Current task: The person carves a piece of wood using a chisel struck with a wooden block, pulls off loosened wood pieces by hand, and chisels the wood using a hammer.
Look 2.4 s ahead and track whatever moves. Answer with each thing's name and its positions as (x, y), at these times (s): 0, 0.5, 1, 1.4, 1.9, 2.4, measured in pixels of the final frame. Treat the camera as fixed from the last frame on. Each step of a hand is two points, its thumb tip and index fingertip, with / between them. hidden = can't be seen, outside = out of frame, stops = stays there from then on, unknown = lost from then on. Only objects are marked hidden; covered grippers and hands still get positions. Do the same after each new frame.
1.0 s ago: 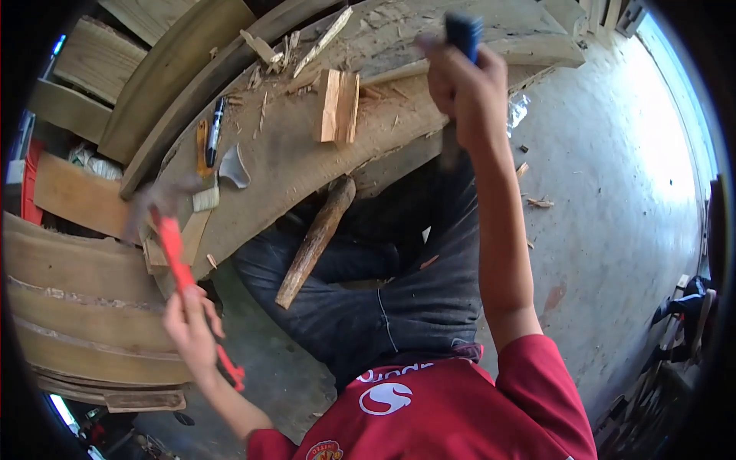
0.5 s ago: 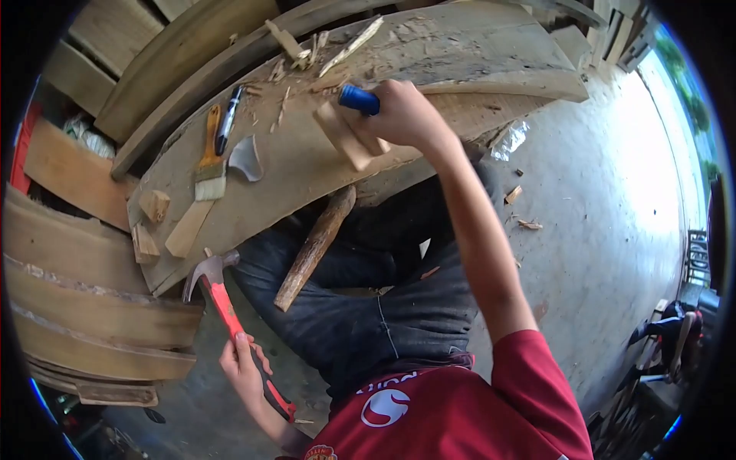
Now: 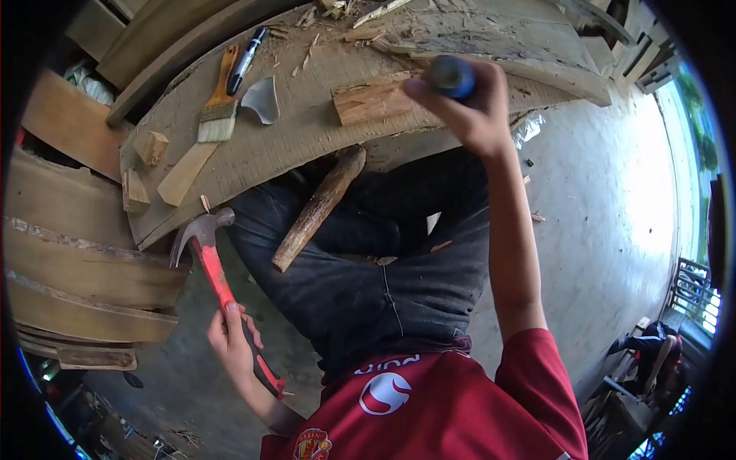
red-handled claw hammer: (227, 299) (240, 296) (235, 295) (218, 263) (237, 139) (218, 199)
blue-handled chisel: (454, 85) (386, 45) (441, 43) (414, 72) (407, 59) (425, 64)
split rectangular wooden block: (374, 100) (374, 100) (374, 100) (366, 94) (354, 55) (352, 69)
left hand: (228, 302)/(243, 312) (241, 298)/(255, 308) (237, 297)/(249, 305) (224, 262)/(229, 273) (249, 139)/(232, 134) (352, 93)/(336, 47)
right hand: (407, 88)/(414, 83) outside/(355, 12) outside/(394, 15) (365, 81)/(372, 68) (369, 54)/(387, 46) (381, 40)/(387, 43)

